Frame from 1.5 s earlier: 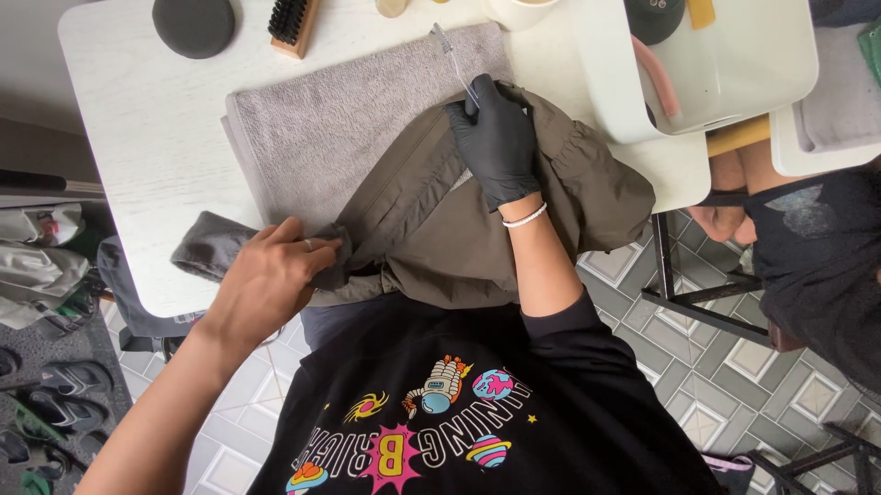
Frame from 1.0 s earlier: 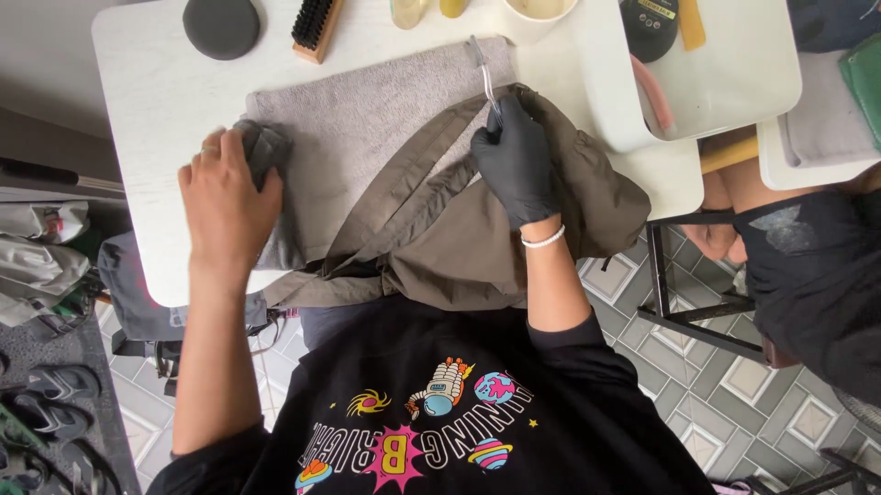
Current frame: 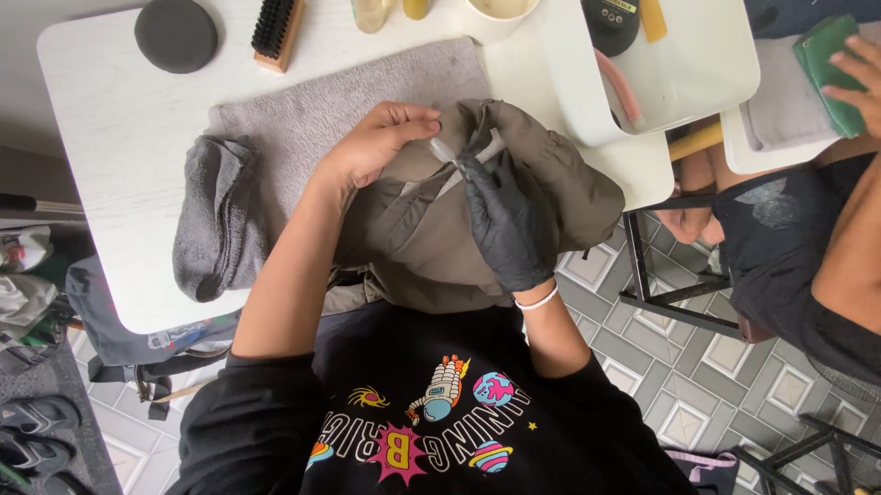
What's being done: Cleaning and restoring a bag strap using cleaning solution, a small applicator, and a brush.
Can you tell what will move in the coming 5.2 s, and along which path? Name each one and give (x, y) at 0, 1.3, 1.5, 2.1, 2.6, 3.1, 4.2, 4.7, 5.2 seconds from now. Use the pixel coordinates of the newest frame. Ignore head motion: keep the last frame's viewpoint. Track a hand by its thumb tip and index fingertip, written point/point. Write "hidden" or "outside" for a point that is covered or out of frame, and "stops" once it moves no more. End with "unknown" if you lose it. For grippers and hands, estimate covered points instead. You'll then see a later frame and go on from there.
clear toothbrush: (465, 169) (518, 4) (513, 5) (495, 119) (464, 184) (466, 182) (432, 183) (431, 193) (442, 181)
left hand: (434, 122)/(445, 119) (413, 149)/(433, 142) (410, 164)/(432, 151) (396, 131)/(424, 127) (405, 153)/(427, 133) (401, 154)/(422, 139) (372, 128)/(419, 148) (366, 124)/(419, 148) (368, 131)/(410, 148)
right hand: (464, 178)/(462, 145) (522, 18)/(511, 19) (517, 11)/(517, 29) (508, 134)/(499, 109) (477, 197)/(478, 184) (474, 195)/(465, 194) (434, 192)/(431, 188) (436, 200)/(435, 195) (437, 211)/(433, 204)

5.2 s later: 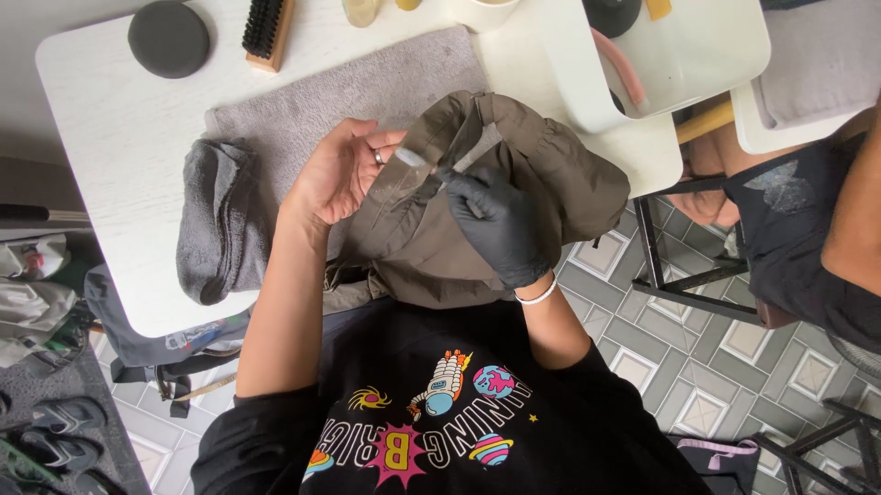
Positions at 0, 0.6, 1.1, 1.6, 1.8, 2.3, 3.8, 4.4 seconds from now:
clear toothbrush: (443, 173) (442, 198) (447, 195) (462, 164) (461, 164) (455, 158) (460, 165) (446, 165)
left hand: (368, 124)/(411, 141) (400, 152)/(426, 140) (387, 137)/(419, 135) (375, 137)/(411, 145) (370, 135)/(408, 144) (370, 125)/(414, 141) (361, 121)/(410, 137) (357, 119)/(407, 138)
right hand: (439, 204)/(435, 197) (455, 207)/(449, 206) (455, 206)/(451, 205) (470, 182)/(464, 174) (472, 175)/(469, 172) (456, 174)/(456, 160) (472, 174)/(472, 168) (447, 179)/(449, 165)

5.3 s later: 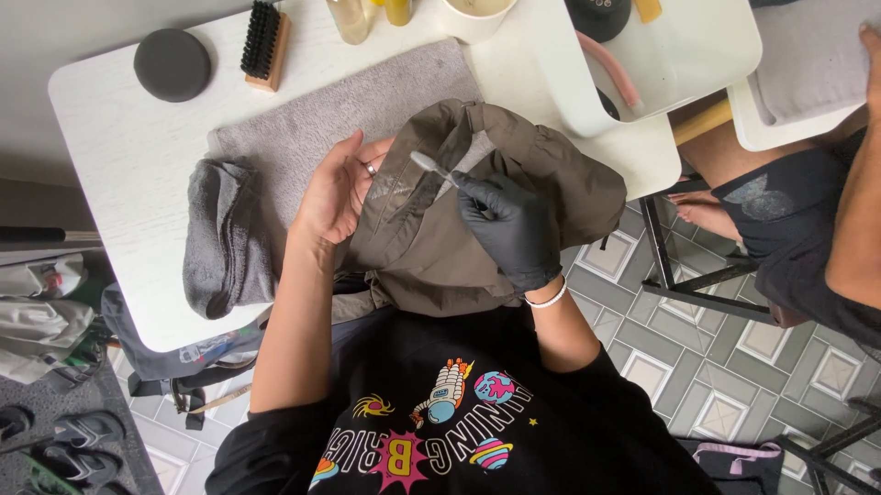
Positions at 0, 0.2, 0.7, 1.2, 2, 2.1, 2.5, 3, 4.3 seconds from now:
dark gray cloth: (227, 237) (227, 237) (227, 237) (227, 237) (220, 227) (217, 232) (366, 195) (347, 216) (220, 249)
clear toothbrush: (456, 180) (465, 171) (442, 168) (445, 148) (436, 130) (435, 129) (448, 132) (451, 131) outside
left hand: (356, 138)/(404, 144) (358, 138)/(406, 145) (350, 135)/(405, 149) (335, 129)/(402, 145) (254, 204)/(186, 167) (213, 209)/(183, 171) (427, 171)/(415, 131) (396, 216)/(391, 175) (415, 92)/(420, 109)
right hand: (461, 192)/(459, 180) (471, 183)/(467, 168) (450, 175)/(457, 158) (445, 149)/(452, 185) (411, 142)/(425, 161) (415, 142)/(426, 152) (425, 141)/(424, 142) (423, 141)/(440, 162) (505, 3)/(499, 3)

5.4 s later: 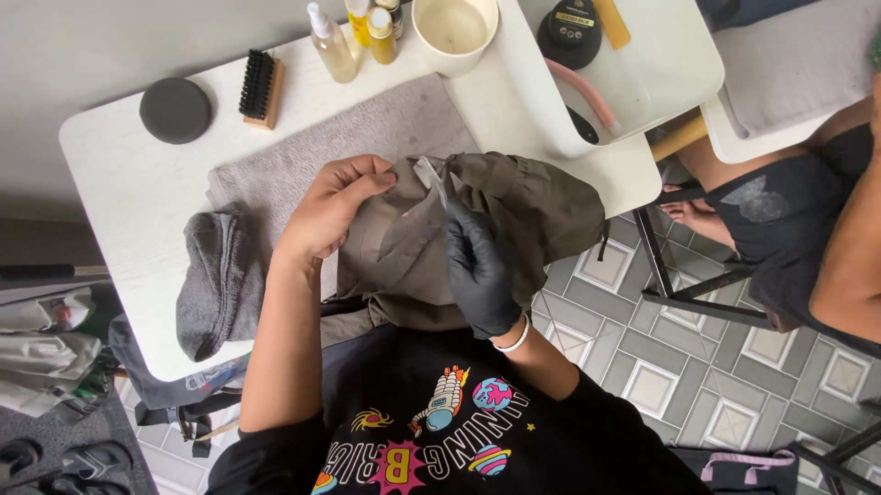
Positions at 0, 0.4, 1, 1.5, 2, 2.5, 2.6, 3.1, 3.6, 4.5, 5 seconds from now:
clear toothbrush: (445, 197) (431, 229) (437, 232) (450, 199) (432, 225) (413, 260) (438, 222) (444, 210) (448, 203) (435, 195) (424, 218)
left hand: (389, 176)/(398, 183) (379, 176)/(384, 185) (379, 181)/(391, 180) (372, 193)/(390, 179) (369, 193)/(386, 176) (374, 186)/(393, 170) (375, 189)/(393, 171) (373, 190)/(393, 172) (375, 195)/(394, 176) (377, 203)/(397, 183) (366, 217)/(388, 192)
right hand: (450, 229)/(446, 200) (451, 240)/(438, 227) (449, 240)/(444, 223) (458, 221)/(454, 205) (442, 235)/(430, 222) (440, 246)/(431, 233) (446, 234)/(437, 219) (457, 221)/(452, 210) (455, 213)/(456, 198) (443, 207)/(442, 195) (432, 223)/(426, 212)

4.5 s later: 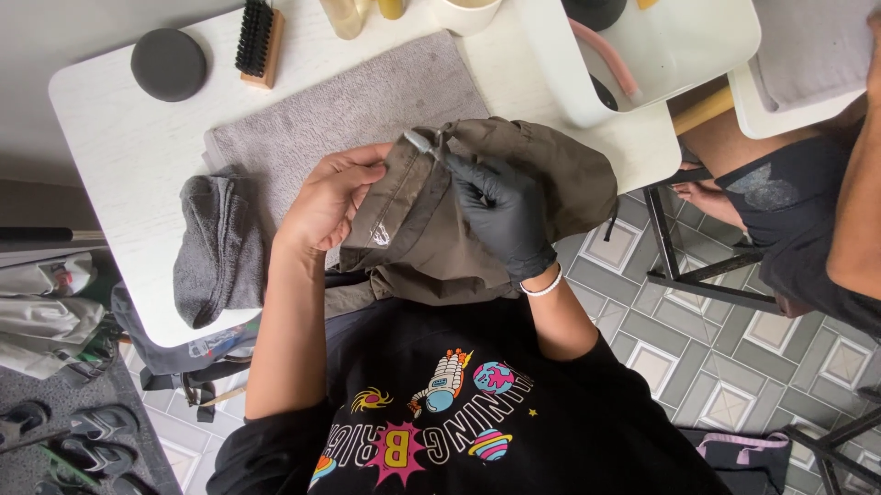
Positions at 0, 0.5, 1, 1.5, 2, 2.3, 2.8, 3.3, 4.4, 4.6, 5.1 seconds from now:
olive-brown fabric bag with strap: (450, 220) (451, 220) (449, 220) (450, 225) (448, 224) (464, 232) (469, 232) (494, 247) (467, 223) stops
dark gray cloth: (219, 247) (219, 247) (219, 247) (219, 247) (208, 218) (375, 191) (356, 218) (453, 205) (426, 267) (426, 264) (414, 269)
clear toothbrush: (445, 161) (433, 185) (456, 115) (425, 114) (422, 124) (445, 105) (515, 102) (545, 111) (528, 145) (520, 153) (510, 170)
left hand: (383, 169)/(405, 148) (372, 184)/(395, 158) (371, 167)/(395, 144) (282, 152)/(285, 123) (185, 208)/(169, 180) (438, 190)/(450, 155) (389, 227)/(386, 194) (495, 225)/(486, 203) (475, 297)/(467, 273) (469, 289)/(468, 263) (460, 290)/(456, 268)
right hand: (453, 174)/(452, 161) (442, 190)/(435, 179) (437, 150)/(450, 106) (445, 126)/(450, 135) (445, 141)/(466, 149) (455, 132)/(442, 116) (507, 132)/(497, 117) (472, 156)/(463, 140) (483, 169)/(474, 158) (480, 173)/(471, 163) (493, 178)/(483, 170)

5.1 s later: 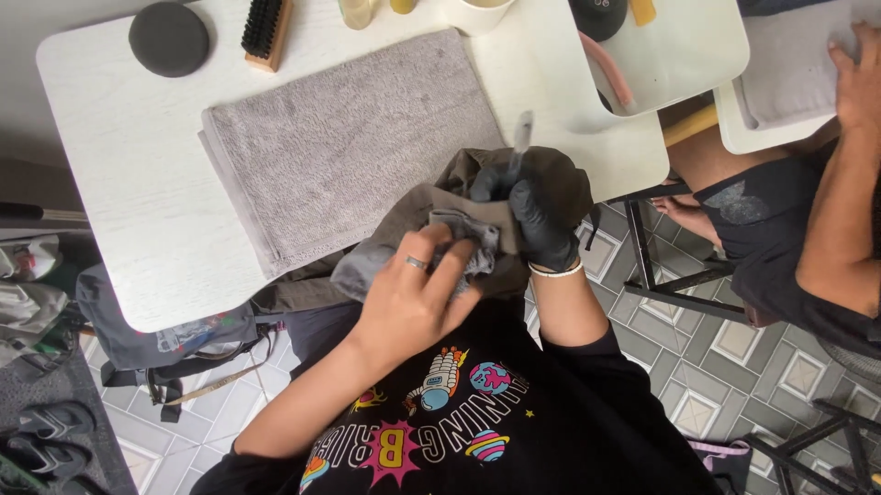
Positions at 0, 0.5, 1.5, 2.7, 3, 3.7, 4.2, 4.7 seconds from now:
olive-brown fabric bag with strap: (465, 214) (451, 233) (475, 241) (447, 223) (448, 218) (439, 217) (433, 221) (440, 211)
dark gray cloth: (420, 253) (103, 180) (152, 177) stops
clear toothbrush: (516, 162) (588, 125) (629, 181) (488, 129) (490, 135) (490, 134) (470, 123) (509, 55)
left hand: (470, 273)/(467, 250) (46, 146)/(42, 152) (417, 268)/(408, 239) (281, 219)/(260, 180) (275, 232)/(251, 192) (280, 239)/(250, 202) (305, 230)/(280, 202) (298, 213)/(288, 198)
right hand: (499, 170)/(490, 162) (543, 159)/(541, 151) (653, 179)/(639, 161) (489, 121)/(473, 96) (486, 128)/(490, 76) (471, 91)/(466, 70) (470, 115)/(485, 100) (496, 70)/(510, 42)

